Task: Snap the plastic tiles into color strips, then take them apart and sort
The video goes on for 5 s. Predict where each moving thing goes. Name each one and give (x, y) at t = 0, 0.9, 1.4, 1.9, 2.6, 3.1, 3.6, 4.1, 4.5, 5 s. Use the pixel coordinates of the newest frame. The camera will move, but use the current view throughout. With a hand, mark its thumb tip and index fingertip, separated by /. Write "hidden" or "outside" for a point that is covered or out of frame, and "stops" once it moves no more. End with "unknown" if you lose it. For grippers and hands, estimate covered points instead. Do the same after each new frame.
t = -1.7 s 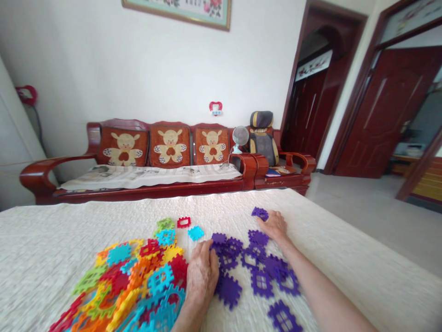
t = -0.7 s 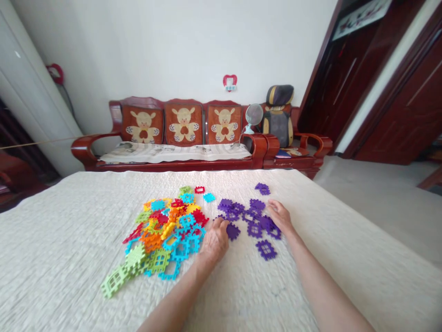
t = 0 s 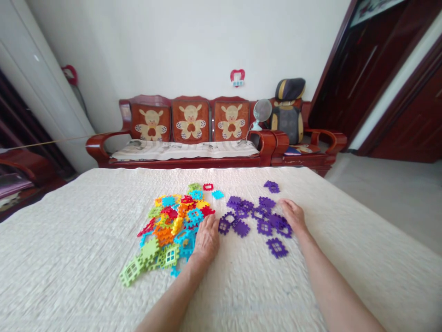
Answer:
solid purple tile: (267, 203) (265, 201) (274, 200) (279, 205) (278, 190) (277, 190) stops
purple tile with cutout: (263, 212) (263, 212) (263, 212) (263, 212) (263, 212) (263, 212) (263, 212) (263, 212) (258, 197) (274, 198)
left hand: (212, 230)/(219, 220) (212, 224)/(220, 219) (216, 217)/(223, 215) stops
right hand: (281, 201)/(279, 201) (273, 207)/(271, 202) (280, 202)/(276, 197) (275, 204)/(284, 198) (277, 192)/(281, 186) (275, 193)/(281, 187) (275, 194)/(280, 187) (262, 199)/(260, 193) (264, 204)/(259, 202) (279, 196)/(277, 193)

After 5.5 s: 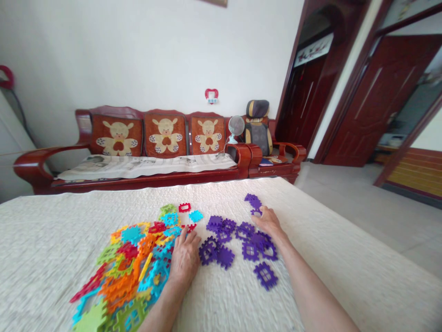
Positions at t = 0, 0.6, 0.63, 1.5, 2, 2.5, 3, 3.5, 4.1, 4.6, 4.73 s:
purple tile with cutout: hidden hidden hidden hidden (224, 225) (224, 225) (218, 231) (239, 214) (267, 216) (262, 212) (261, 210)
left hand: (193, 247)/(201, 241) (192, 248)/(202, 240) (192, 248)/(202, 240) (192, 247)/(202, 241) (192, 247)/(202, 241) (193, 242)/(199, 227) (198, 239)/(199, 239) stops
right hand: (254, 215)/(259, 208) (257, 209)/(260, 203) (257, 209)/(260, 203) (233, 219)/(229, 217) (232, 233)/(227, 230) (232, 221)/(227, 222) (221, 232)/(216, 232) (243, 213)/(241, 210) (267, 213)/(267, 207) (260, 215)/(262, 204) (258, 212)/(261, 202)

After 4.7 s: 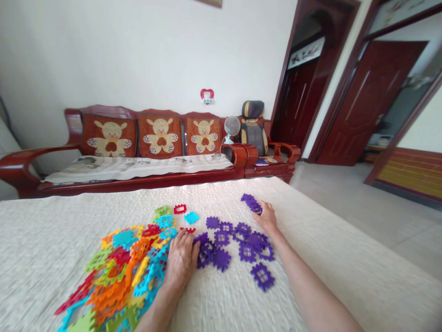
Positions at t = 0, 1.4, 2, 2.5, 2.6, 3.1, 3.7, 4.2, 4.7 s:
purple tile with round hole: (204, 252) (204, 252) (204, 252) (204, 252) (204, 252) (209, 251) (206, 239) stops
left hand: (197, 243)/(196, 242) (197, 244)/(196, 240) (197, 244)/(197, 242) (198, 244)/(199, 244) (198, 246)/(201, 244) (201, 268)/(208, 249) (200, 258)/(204, 247) (184, 269)/(191, 260) (193, 255)/(201, 237)
right hand: (255, 213)/(257, 202) (253, 210)/(261, 202) (253, 209)/(259, 202) (256, 212)/(262, 204) (257, 215)/(260, 208) (249, 234)/(251, 225) (245, 228)/(244, 222) (244, 228)/(241, 225) (244, 229)/(242, 227)

